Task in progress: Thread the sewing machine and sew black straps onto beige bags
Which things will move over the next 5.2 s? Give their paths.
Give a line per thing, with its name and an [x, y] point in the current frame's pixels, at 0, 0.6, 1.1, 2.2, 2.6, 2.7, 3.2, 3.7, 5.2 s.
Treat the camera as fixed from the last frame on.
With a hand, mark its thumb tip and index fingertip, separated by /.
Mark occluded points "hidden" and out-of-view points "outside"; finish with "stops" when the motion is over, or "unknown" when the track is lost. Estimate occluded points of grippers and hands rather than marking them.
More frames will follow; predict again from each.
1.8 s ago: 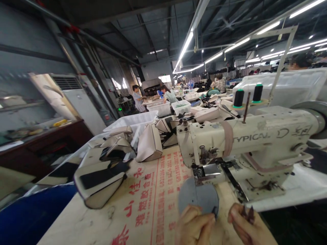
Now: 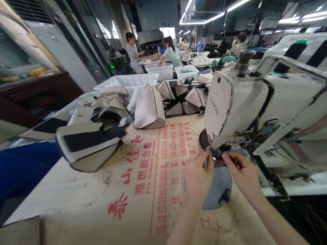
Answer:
dark red thread snips: [236, 163] [232, 160] [230, 159] [230, 159] [230, 159] [227, 159] [225, 158] [225, 158] [228, 159]
right hand: [225, 157]/[225, 159] [221, 155]/[223, 159] [220, 154]/[222, 157] [219, 155]/[222, 159] [219, 155]/[220, 158] [217, 156]/[219, 158] [215, 155]/[218, 157] [216, 155]/[218, 158] [221, 156]/[222, 159]

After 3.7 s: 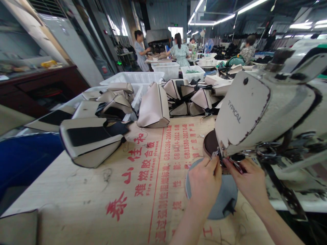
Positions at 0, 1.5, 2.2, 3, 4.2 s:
dark red thread snips: [238, 167] [240, 167] [240, 167] [236, 166] [243, 171]
right hand: [227, 162]/[229, 165] [232, 163]/[233, 167] [232, 163]/[233, 167] [226, 159]/[230, 164] [239, 169]/[235, 163]

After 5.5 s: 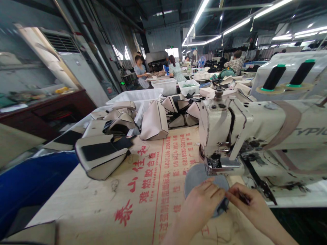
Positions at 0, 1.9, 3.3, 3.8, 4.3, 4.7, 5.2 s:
dark red thread snips: [243, 198] [230, 166] [222, 166] stops
black sewing thread: [226, 193] hidden [203, 157] stops
left hand: [222, 199]/[225, 195] [207, 163]/[208, 162] [202, 163]/[205, 159] [202, 164]/[206, 162] stops
right hand: [226, 194]/[231, 203] [224, 162]/[221, 164] [214, 164]/[219, 167] [213, 164]/[219, 165] [212, 164]/[219, 166] [213, 164]/[219, 166] [212, 166]/[217, 168]

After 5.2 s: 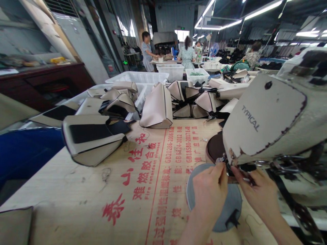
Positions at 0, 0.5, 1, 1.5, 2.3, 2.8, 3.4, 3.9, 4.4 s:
dark red thread snips: [248, 178] [244, 175] [243, 173] [247, 174] [243, 171] [246, 172] [285, 224] [288, 218] [256, 179]
black sewing thread: [224, 163] [226, 162] [227, 163] [229, 163] [229, 164] [231, 167] [255, 197] [257, 213] [233, 173]
left hand: [224, 172]/[228, 169] [223, 171]/[226, 170] [225, 171]/[228, 170] [228, 171]/[228, 170] [228, 172]/[231, 171] [229, 172]/[231, 170] [249, 203]/[254, 191] [259, 222]/[257, 225] [223, 180]/[219, 175]
right hand: [238, 177]/[239, 177] [234, 171]/[236, 171] [237, 170]/[238, 173] [237, 168]/[238, 175] [237, 168]/[239, 175] [240, 168]/[237, 171] [264, 213]/[259, 218] [264, 219]/[254, 215] [246, 173]/[243, 174]

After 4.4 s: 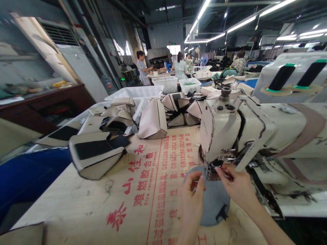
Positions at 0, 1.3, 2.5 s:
left hand: [202, 177]/[201, 175] [203, 185]/[204, 183] [206, 177]/[206, 171]
right hand: [218, 170]/[220, 172] [214, 170]/[218, 174] [218, 177]/[222, 170]

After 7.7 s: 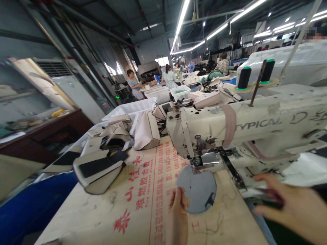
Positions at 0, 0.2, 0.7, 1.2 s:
dark red thread snips: hidden [207, 186] [195, 173] [220, 196]
left hand: [179, 190]/[182, 192] [176, 193]/[178, 193] [174, 189]/[177, 194] [181, 167]/[183, 165]

